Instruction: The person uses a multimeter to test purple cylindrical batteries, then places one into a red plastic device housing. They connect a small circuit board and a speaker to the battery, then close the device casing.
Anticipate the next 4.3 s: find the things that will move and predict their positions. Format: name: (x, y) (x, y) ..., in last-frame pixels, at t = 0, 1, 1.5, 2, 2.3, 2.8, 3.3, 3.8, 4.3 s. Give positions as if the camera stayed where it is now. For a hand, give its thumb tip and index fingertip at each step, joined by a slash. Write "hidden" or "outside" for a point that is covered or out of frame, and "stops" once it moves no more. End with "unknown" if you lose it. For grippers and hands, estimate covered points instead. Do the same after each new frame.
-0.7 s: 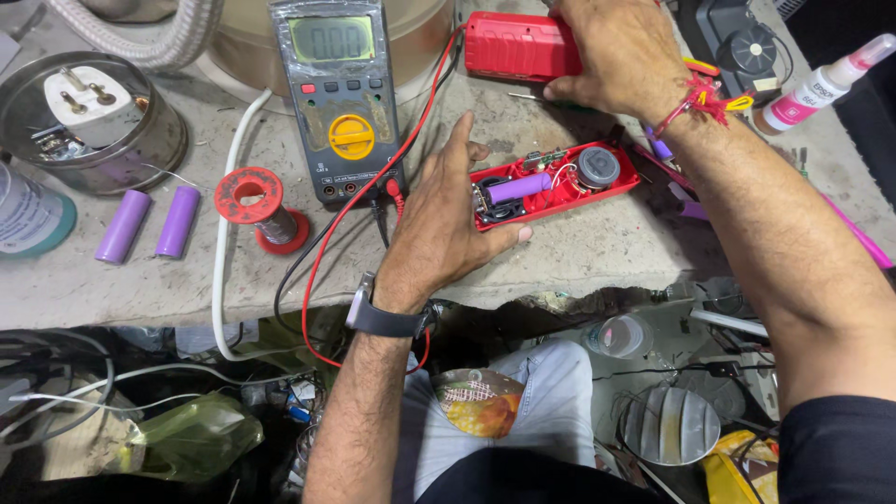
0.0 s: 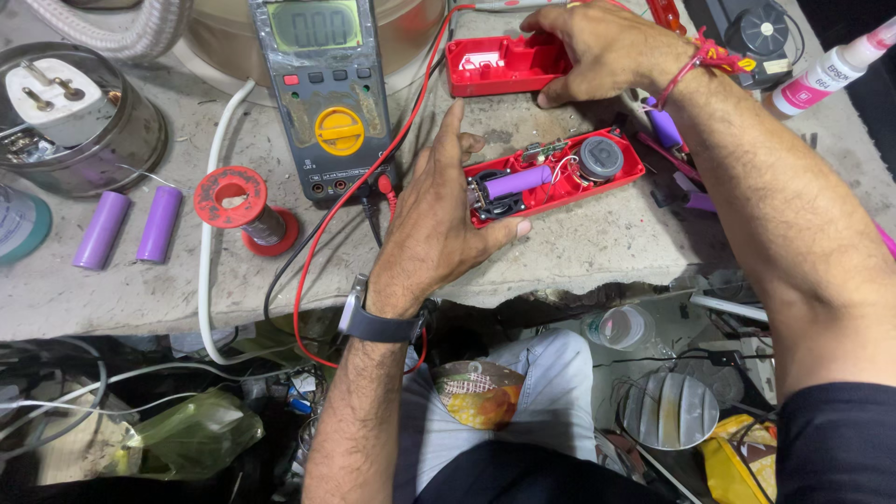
red plastic casing cover: (529, 63) (542, 56) (598, 89) (545, 125) (549, 148) (536, 172) (601, 153) (605, 117) (544, 175)
left hand: (528, 235)/(448, 96) (533, 241)/(440, 102) (446, 149)/(416, 79) (447, 148)/(441, 101) (433, 149)/(408, 82) (452, 248)/(376, 148) (580, 286)/(540, 235) (596, 297)/(567, 257) (487, 264)/(379, 162)
right hand: (538, 106)/(527, 23) (550, 96)/(549, 19) (606, 69)/(583, 67) (547, 197)/(526, 58) (553, 208)/(514, 105) (547, 230)/(495, 144) (610, 206)/(577, 132) (620, 200)/(588, 56) (576, 218)/(496, 144)

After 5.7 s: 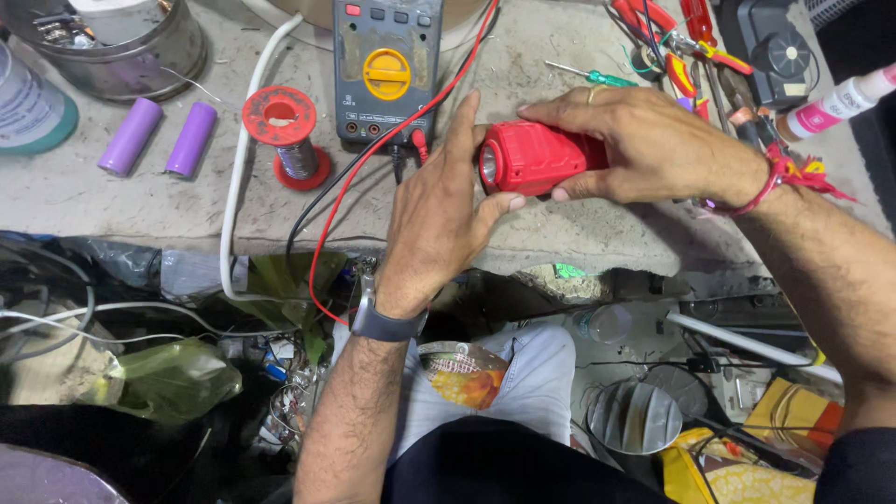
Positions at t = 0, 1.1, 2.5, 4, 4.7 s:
red plastic casing cover: (574, 153) (574, 163) (561, 163) (609, 141) (614, 139)
red housing with battery and speaker: (563, 174) (559, 187) (554, 185) (596, 178) (595, 177)
left hand: (522, 208)/(465, 93) (534, 215)/(531, 110) (516, 216)/(459, 98) (552, 191)/(506, 113) (554, 194)/(506, 119)
right hand: (563, 205)/(526, 113) (564, 206)/(524, 113) (552, 212)/(511, 128) (646, 198)/(669, 184) (614, 218)/(626, 178)

